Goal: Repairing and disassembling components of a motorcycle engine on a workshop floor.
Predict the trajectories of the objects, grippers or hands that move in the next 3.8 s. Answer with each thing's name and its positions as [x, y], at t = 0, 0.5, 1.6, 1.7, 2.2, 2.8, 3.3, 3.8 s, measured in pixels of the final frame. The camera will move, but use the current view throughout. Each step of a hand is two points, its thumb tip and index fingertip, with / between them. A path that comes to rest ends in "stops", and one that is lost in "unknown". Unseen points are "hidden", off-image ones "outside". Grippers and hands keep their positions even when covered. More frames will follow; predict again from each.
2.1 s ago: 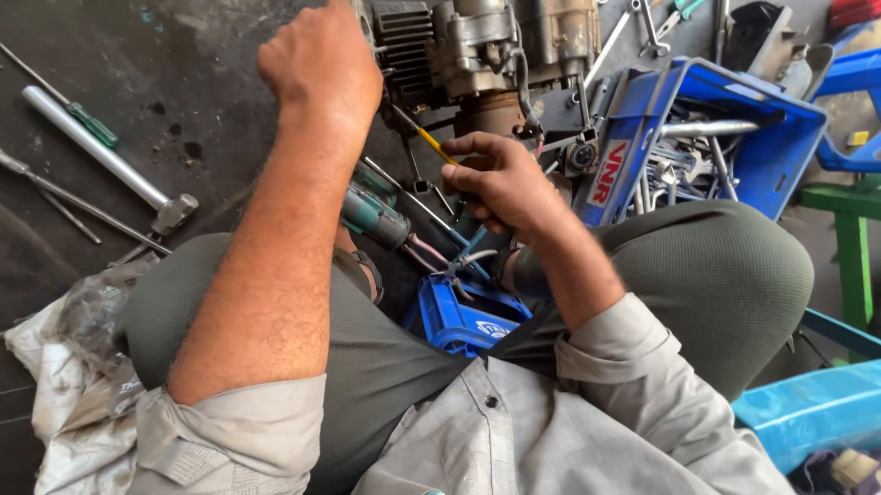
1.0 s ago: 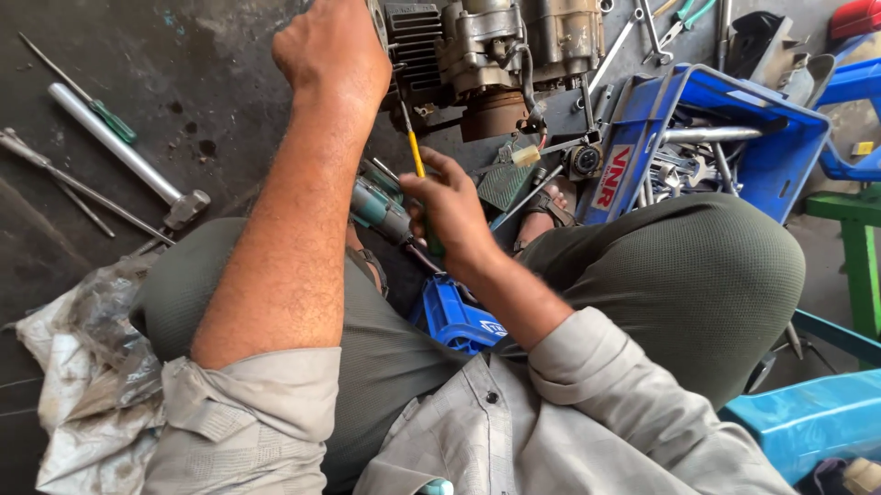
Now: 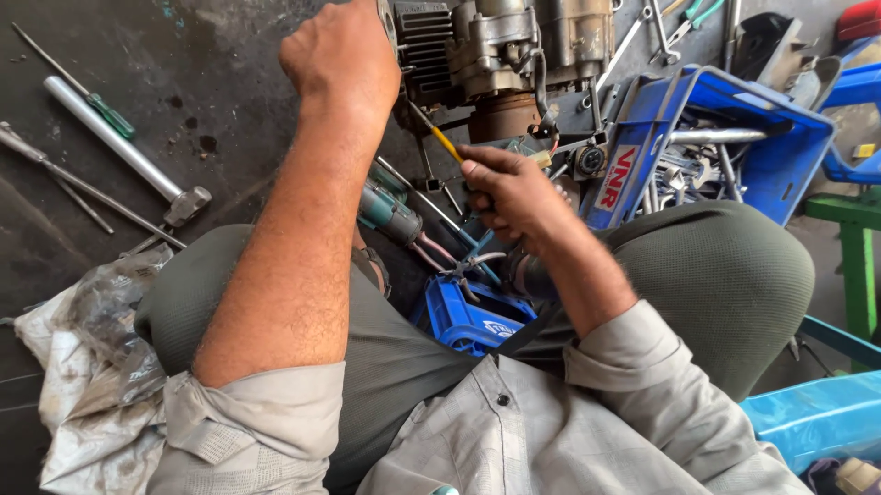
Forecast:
screwdriver with yellow shaft and green handle: [452, 150] [451, 145] [451, 138] [448, 140] [445, 149] [428, 145] [435, 149] [425, 165]
finned cylinder head with intake flange: [390, 34] [389, 37] [387, 52] [388, 52] [381, 60] [383, 50] stops
left hand: [363, 44]/[362, 26] [361, 37]/[364, 24] [387, 48]/[372, 5] [391, 50]/[371, 7] [395, 58]/[372, 15] [369, 37]/[353, 15] [362, 42]/[356, 18] [363, 51]/[358, 18]
right hand: [466, 166]/[456, 148] [463, 160]/[456, 148] [459, 151]/[450, 139] [452, 157]/[442, 147] [451, 162]/[442, 145] [421, 172]/[418, 146] [429, 176]/[425, 151] [422, 190]/[424, 171]

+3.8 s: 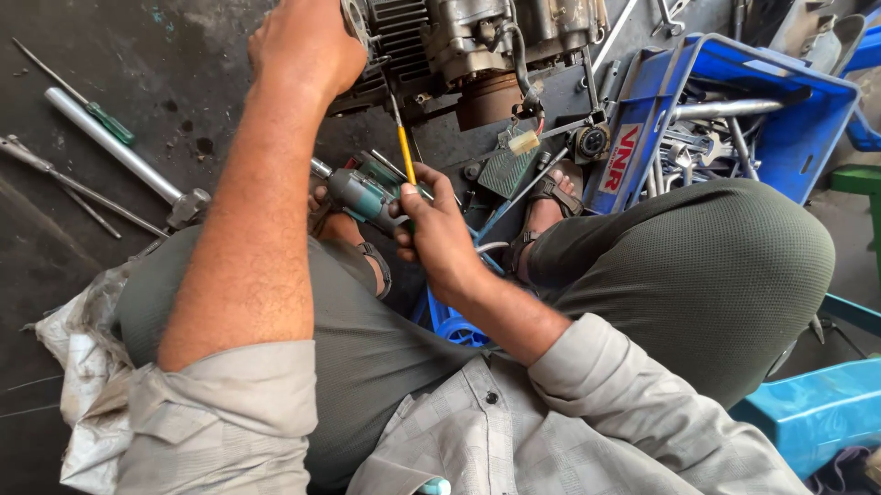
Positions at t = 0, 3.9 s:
right hand: [405, 186]/[408, 166] [407, 170]/[407, 144]

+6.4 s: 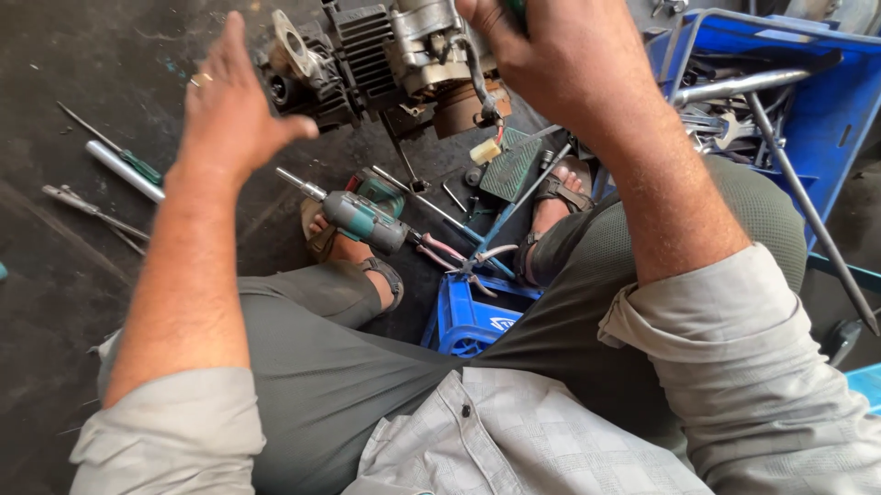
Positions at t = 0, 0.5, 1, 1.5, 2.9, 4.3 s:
screwdriver with yellow shaft and green handle: [512, 7] outside outside outside outside outside
finned cylinder head with intake flange: [300, 80] [310, 82] [284, 96] [267, 105] [263, 111] [260, 109]
left hand: [316, 130]/[233, 22] [330, 151]/[307, 55] [295, 150]/[274, 65] [278, 166]/[260, 94] [272, 166]/[248, 88] [261, 170]/[245, 90]
right hand: [462, 7]/outside [454, 20]/outside [461, 19]/outside [469, 12]/outside [502, 21]/outside [512, 7]/outside

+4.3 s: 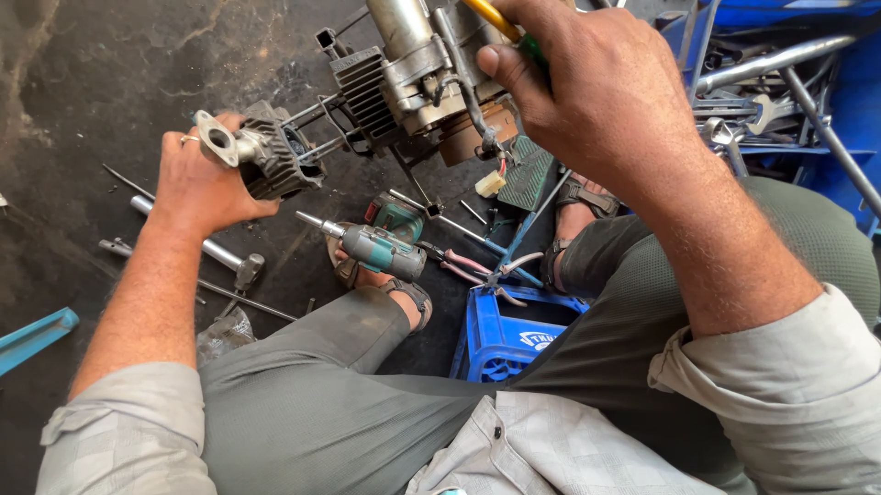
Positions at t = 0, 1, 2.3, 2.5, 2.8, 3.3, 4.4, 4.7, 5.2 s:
screwdriver with yellow shaft and green handle: [496, 18] [491, 31] [451, 58] [437, 79] [428, 94] [427, 174] [397, 99] [391, 91] [359, 76]
left hand: [272, 211]/[249, 136] [268, 209]/[242, 125] [260, 186]/[161, 116] [297, 178]/[201, 115] [338, 196]/[271, 149] [339, 172]/[307, 166] [154, 146]/[151, 160] [184, 141]/[181, 150] [206, 141]/[184, 145]
right hand: [486, 55]/[499, 6] [480, 63]/[488, 14] [439, 92]/[454, 48] [438, 113]/[453, 78] [437, 135]/[455, 102] [442, 199]/[452, 161] [405, 150]/[429, 122] [387, 139]/[418, 128] [365, 122]/[385, 83]

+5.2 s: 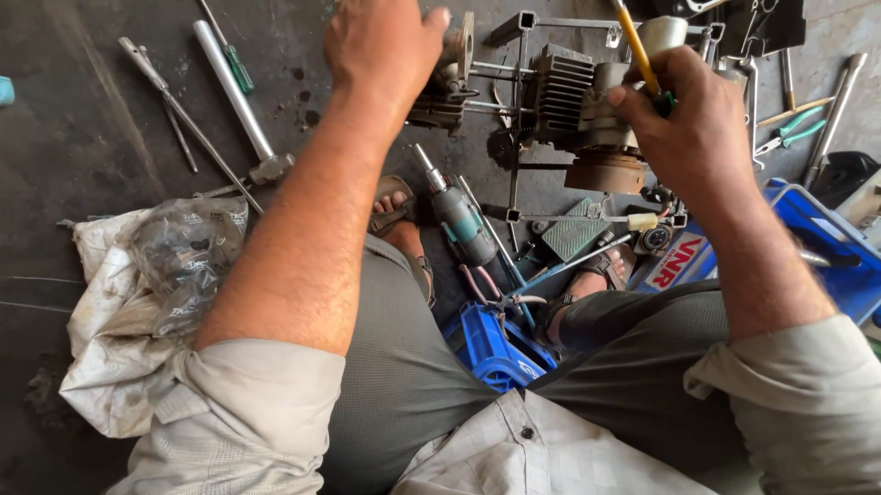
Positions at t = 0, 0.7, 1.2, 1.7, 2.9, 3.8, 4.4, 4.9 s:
screwdriver with yellow shaft and green handle: [641, 58] [796, 46] [806, 39] [794, 32] [697, 42] [493, 133] [500, 124] [463, 136]
finned cylinder head with intake flange: [443, 80] [443, 80] [443, 80] [443, 80] [443, 80] [431, 73] [427, 72] [432, 78]
left hand: [441, 13]/[412, 1] [504, 71]/[513, 65] [506, 84]/[514, 64] [494, 72]/[502, 64] outside [447, 86]/[443, 33] [431, 81]/[434, 50] [433, 77]/[439, 53]
right hand: [615, 94]/[649, 77] [745, 62]/[777, 43] [756, 58]/[785, 41] [746, 55]/[773, 41] [674, 85]/[702, 65] [474, 149]/[468, 156] [485, 137]/[471, 150] [464, 146]/[456, 162]

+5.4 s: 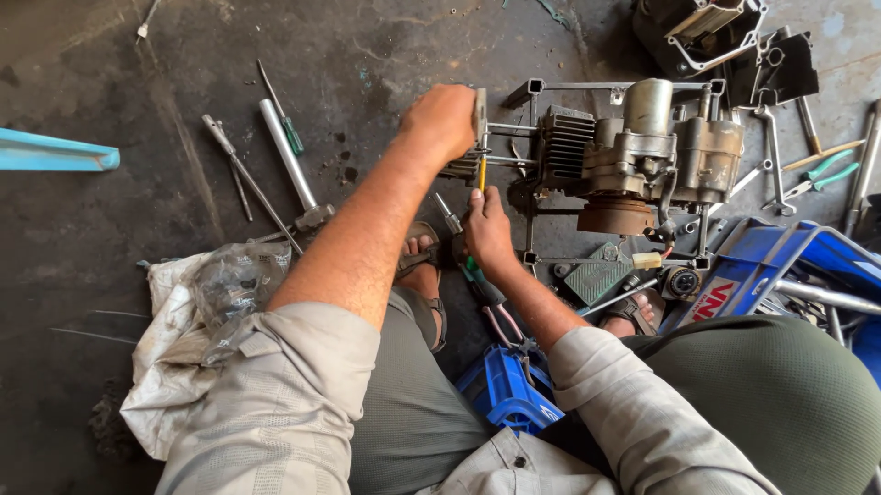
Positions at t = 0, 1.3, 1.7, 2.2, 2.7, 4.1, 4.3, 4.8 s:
screwdriver with yellow shaft and green handle: [482, 179] [477, 189] [479, 193] [485, 182] [481, 185] [518, 206] [516, 202] [518, 194]
left hand: [462, 123]/[466, 119] [461, 137]/[458, 115] [461, 137]/[460, 113] [469, 135]/[463, 114] [458, 143]/[454, 119] [462, 144]/[458, 118] [459, 132]/[459, 121] [458, 134]/[456, 111]
right hand: [475, 189]/[472, 206] [464, 203]/[459, 215] [471, 212]/[473, 194] [485, 200]/[480, 185] [483, 201]/[477, 188] [532, 210]/[523, 209] [532, 207]/[522, 208] [534, 201]/[523, 204]

